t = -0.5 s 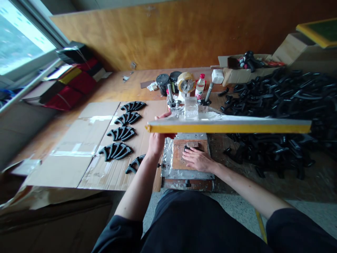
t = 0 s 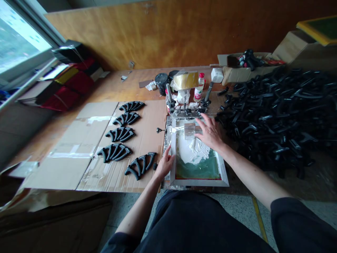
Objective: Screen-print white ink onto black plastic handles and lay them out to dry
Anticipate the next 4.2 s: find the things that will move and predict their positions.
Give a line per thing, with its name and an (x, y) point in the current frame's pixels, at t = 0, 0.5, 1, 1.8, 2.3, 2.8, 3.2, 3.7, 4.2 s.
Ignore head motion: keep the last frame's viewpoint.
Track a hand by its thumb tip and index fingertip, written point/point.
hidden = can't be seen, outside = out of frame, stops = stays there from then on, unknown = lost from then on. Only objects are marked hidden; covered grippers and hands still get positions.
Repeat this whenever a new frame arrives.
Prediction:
screen printing frame: (197, 151) (198, 152) (199, 151) (197, 110) stops
squeegee: (190, 131) (196, 155) (190, 133) (190, 104) stops
black plastic handle: (151, 160) (151, 160) (151, 160) (151, 160) (148, 157) (146, 158) (145, 158) (119, 170) (115, 168)
black plastic handle: (144, 162) (144, 162) (144, 162) (144, 162) (144, 162) (139, 162) (137, 161) (112, 170) (108, 167)
black plastic handle: (138, 165) (138, 165) (138, 165) (138, 165) (138, 165) (135, 164) (132, 162) (106, 170) (101, 166)
black plastic handle: (132, 171) (132, 171) (132, 171) (132, 171) (132, 171) (128, 169) (125, 167) (98, 172) (94, 168)
black plastic handle: hidden hidden hidden (178, 155) (116, 184) (114, 175) (111, 175) (84, 177) (86, 172)
left hand: (175, 156)/(171, 146) (174, 155)/(172, 149) (174, 154)/(171, 146) (179, 158)/(188, 160) (126, 178)/(135, 183) (128, 170)/(127, 178) (145, 169)/(138, 164) (116, 180)/(114, 173) (116, 174)/(106, 166)
right hand: (197, 133)/(197, 121) (197, 156)/(194, 160) (189, 138)/(184, 128) (186, 155)/(188, 156) (146, 164)/(149, 161) (144, 166)/(147, 162) (145, 165)/(147, 161) (137, 178)/(135, 174) (170, 149)/(168, 149)

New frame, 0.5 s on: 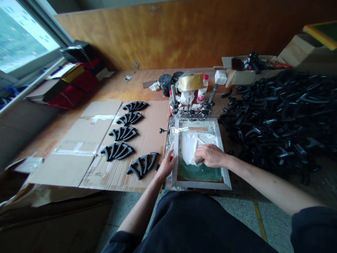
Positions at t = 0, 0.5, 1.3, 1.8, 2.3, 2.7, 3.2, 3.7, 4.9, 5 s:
screen printing frame: (200, 153) (201, 153) (200, 111) (200, 111) (200, 111) (200, 111) (200, 111) (200, 111) (218, 118) (209, 132)
squeegee: (199, 156) (193, 134) (194, 105) stops
black plastic handle: (153, 160) (153, 160) (153, 160) (149, 157) (148, 158) (147, 158) (122, 169) (117, 167) (119, 169) (119, 169)
black plastic handle: (146, 162) (146, 162) (146, 162) (146, 162) (142, 161) (140, 160) (115, 168) (111, 166) (114, 169) (114, 169)
black plastic handle: (140, 165) (140, 165) (140, 165) (140, 165) (137, 164) (135, 162) (110, 168) (105, 165) (108, 170) (108, 170)
black plastic handle: (134, 171) (134, 171) (134, 171) (134, 171) (130, 168) (127, 166) (100, 170) (97, 166) (101, 172) (101, 172)
black plastic handle: hidden hidden (181, 156) (118, 183) (117, 174) (115, 174) (87, 175) (89, 170) (93, 175) (93, 175)
left hand: (177, 156)/(174, 149) (176, 154)/(173, 147) (181, 159)/(190, 161) (128, 177)/(136, 182) (129, 169)/(129, 177) (147, 169)/(140, 164) (118, 179)/(115, 172) (118, 173)/(109, 165) (159, 118)/(171, 122) (161, 128)/(171, 130)
right hand: (200, 158)/(196, 161) (192, 139)/(187, 129) (188, 156)/(190, 157) (148, 164)/(151, 161) (146, 166)/(149, 162) (147, 165)/(149, 161) (139, 178)/(136, 173) (173, 150)/(170, 150) (186, 166)/(181, 158) (190, 165)/(188, 162)

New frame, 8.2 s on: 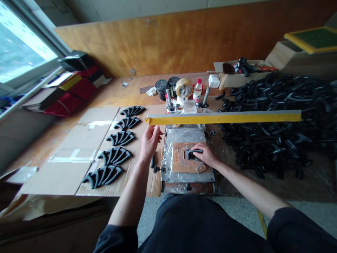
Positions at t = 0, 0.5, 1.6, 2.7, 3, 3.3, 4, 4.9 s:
screen printing frame: (220, 117) (200, 152) (197, 154) (219, 117) (219, 117) (219, 117) (198, 153) (196, 153)
squeegee: (190, 107) (190, 107) (192, 152) (191, 107) (191, 107) (191, 107) (191, 107) (188, 157)
black plastic handle: (194, 152) hidden hidden (153, 155) (150, 158) (147, 161) stops
left hand: (158, 128)/(161, 126) (168, 153)/(172, 150) (174, 159)/(171, 152) (164, 157)/(167, 161) unknown

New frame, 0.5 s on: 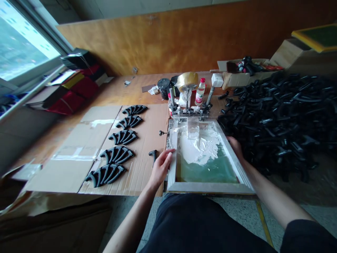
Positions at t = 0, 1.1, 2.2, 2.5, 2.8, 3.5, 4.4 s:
screen printing frame: (203, 153) (200, 154) (227, 119) (227, 119) (227, 119) (202, 155) (199, 154)
squeegee: (193, 129) (195, 152) (194, 107) (194, 107) (194, 107) (194, 107) (191, 157)
black plastic handle: hidden hidden (156, 155) (152, 159) (150, 161) stops
left hand: (171, 153)/(174, 150) (176, 159)/(173, 152) (167, 157)/(169, 162) unknown

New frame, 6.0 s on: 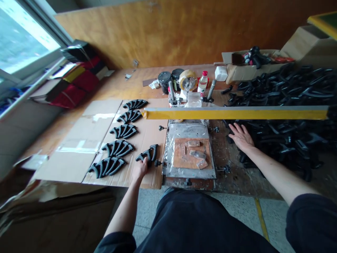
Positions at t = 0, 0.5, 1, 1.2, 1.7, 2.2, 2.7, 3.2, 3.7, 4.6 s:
screen printing frame: (229, 113) (229, 113) (200, 149) (198, 150) (198, 150) (198, 150) (229, 113) (225, 113) (225, 113) (197, 150)
squeegee: (194, 100) (194, 100) (194, 100) (192, 129) (196, 151) (191, 131) (193, 100) stops
black plastic handle: hidden (191, 149) (144, 157) stops
black plastic handle: hidden hidden hidden hidden hidden hidden (194, 148) (143, 157) (139, 163) (139, 162)
right hand: (234, 137)/(229, 138) (194, 150)/(188, 148) (221, 127)/(219, 122) (199, 130)/(199, 122) (198, 151)/(194, 154) (192, 135)/(187, 126) (204, 143)/(206, 143) (213, 146)/(214, 149) (220, 141)/(220, 137) (222, 129)/(221, 126)

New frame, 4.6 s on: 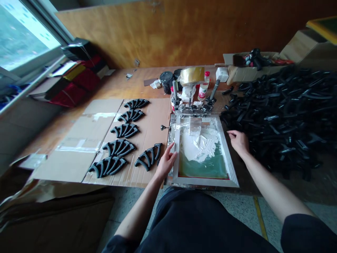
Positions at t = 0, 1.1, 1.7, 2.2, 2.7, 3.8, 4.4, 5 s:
screen printing frame: (201, 149) (201, 149) (238, 109) (219, 110) stops
squeegee: (195, 126) (196, 154) (197, 100) stops
black plastic handle: (147, 157) (147, 157) (147, 157) (147, 157) (147, 157) (147, 157) (145, 155) (144, 151)
black plastic handle: (141, 163) (141, 163) (141, 163) (141, 163) (141, 163) (141, 163) (139, 158) (138, 155)
black plastic handle: hidden hidden (197, 148) (169, 156) (135, 167) (135, 163) stops
black plastic handle: hidden hidden hidden hidden (229, 131) (196, 148) stops
left hand: (177, 152)/(175, 144) (178, 153)/(176, 147) (166, 114)/(173, 112) (172, 155)/(174, 158) (141, 163)/(143, 169) (152, 161)/(148, 153) (141, 163)/(142, 164) (156, 157)/(150, 153)
right hand: (225, 129)/(224, 126) (199, 154)/(193, 153) (211, 135)/(213, 136) (206, 144)/(202, 146) (229, 130)/(227, 130) (164, 153)/(161, 153) (153, 152)/(156, 151) (154, 154)/(155, 150)

